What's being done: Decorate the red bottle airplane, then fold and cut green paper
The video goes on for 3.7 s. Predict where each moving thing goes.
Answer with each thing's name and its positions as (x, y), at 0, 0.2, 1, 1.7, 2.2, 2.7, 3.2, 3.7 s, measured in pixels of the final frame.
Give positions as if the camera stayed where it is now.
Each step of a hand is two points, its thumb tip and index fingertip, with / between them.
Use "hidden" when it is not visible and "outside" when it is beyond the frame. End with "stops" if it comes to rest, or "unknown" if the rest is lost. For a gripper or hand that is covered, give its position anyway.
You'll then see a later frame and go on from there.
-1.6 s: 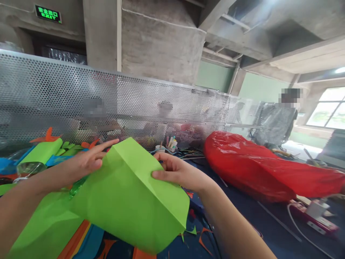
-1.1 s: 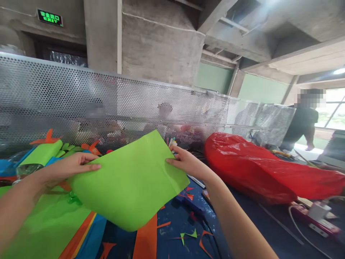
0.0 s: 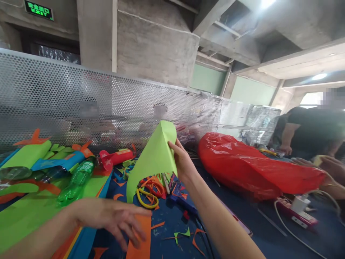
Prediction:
light green paper sheet: (154, 157) (155, 154) (119, 158) (111, 166) (104, 162) (98, 160) (90, 153) (95, 144)
scissors with red and yellow handles: (150, 193) (150, 193) (150, 193) (150, 193) (146, 193) (143, 192) (145, 177) (147, 166)
left hand: (132, 203)/(150, 212) (119, 170)/(141, 163) (119, 174)/(118, 173) (118, 185)/(124, 184) (108, 182)/(113, 172) (107, 180)/(112, 172) (104, 171)/(108, 163) (103, 167)/(107, 162)
right hand: (166, 142)/(166, 133) (164, 144)/(163, 134) (150, 158)/(155, 150) (149, 167)/(150, 160) (148, 200)/(150, 182) (151, 203)/(150, 183) (142, 180)/(149, 185) (141, 158)/(137, 164)

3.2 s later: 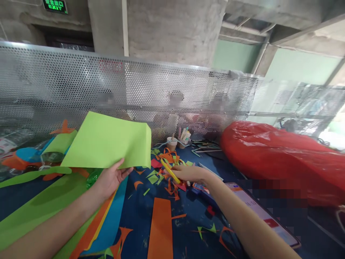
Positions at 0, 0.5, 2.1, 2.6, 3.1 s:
light green paper sheet: (111, 142) (114, 134) (114, 140) (86, 135) (96, 143)
scissors with red and yellow handles: (169, 170) (175, 159) hidden (143, 185) (147, 181)
left hand: (124, 160)/(127, 153) (124, 157)/(127, 152) (133, 162)/(134, 160) (114, 147)/(112, 147) (130, 155)/(125, 152)
right hand: (162, 172)/(170, 177) (162, 149)/(157, 155) unknown

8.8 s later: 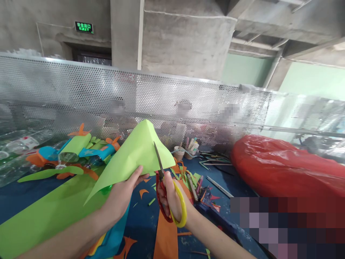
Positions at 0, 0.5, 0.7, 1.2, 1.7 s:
right hand: (160, 165)/(162, 193) (159, 166)/(160, 193) (161, 164)/(160, 192) (164, 161)/(158, 187) (165, 161)/(163, 186)

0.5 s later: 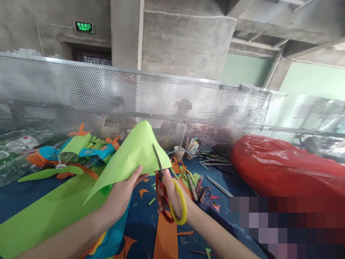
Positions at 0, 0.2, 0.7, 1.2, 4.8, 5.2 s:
light green paper sheet: hidden (129, 160) (133, 162) (133, 163) (139, 170) (139, 170)
scissors with red and yellow handles: (166, 183) (166, 183) (171, 181) (172, 181) (174, 180) (174, 179)
right hand: (159, 166)/(160, 192) (161, 164)/(160, 192) (164, 161)/(158, 187) (165, 160)/(163, 186) (171, 159)/(153, 174) (171, 160)/(154, 174)

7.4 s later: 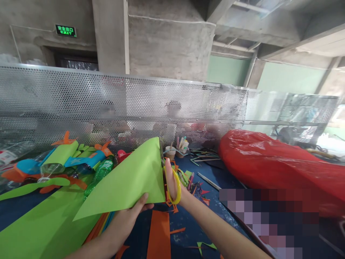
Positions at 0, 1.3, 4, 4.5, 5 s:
light green paper sheet: (131, 180) (129, 182) (131, 175) (142, 169) (156, 209)
scissors with red and yellow handles: hidden (167, 177) (173, 169) (170, 170) (167, 171)
left hand: (147, 193)/(147, 190) (149, 201)/(146, 198) (143, 186)/(143, 183) (134, 185)/(135, 187) (123, 203)/(136, 198)

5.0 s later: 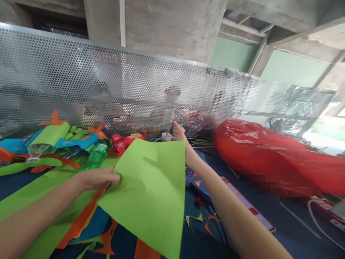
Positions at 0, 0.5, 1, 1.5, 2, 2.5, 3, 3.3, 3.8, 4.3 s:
light green paper sheet: (151, 189) (144, 195) (144, 188) (144, 185) (144, 189) (148, 194) (149, 190) (150, 190) (150, 188) (147, 193)
left hand: (118, 183)/(131, 178) (127, 168)/(130, 160) (128, 245)/(135, 219) (128, 216)/(128, 225) (120, 226)/(128, 221) (117, 230)/(130, 228) (120, 204)/(121, 198) (121, 202)/(122, 192) (115, 206)/(126, 194) (111, 225)/(130, 219)

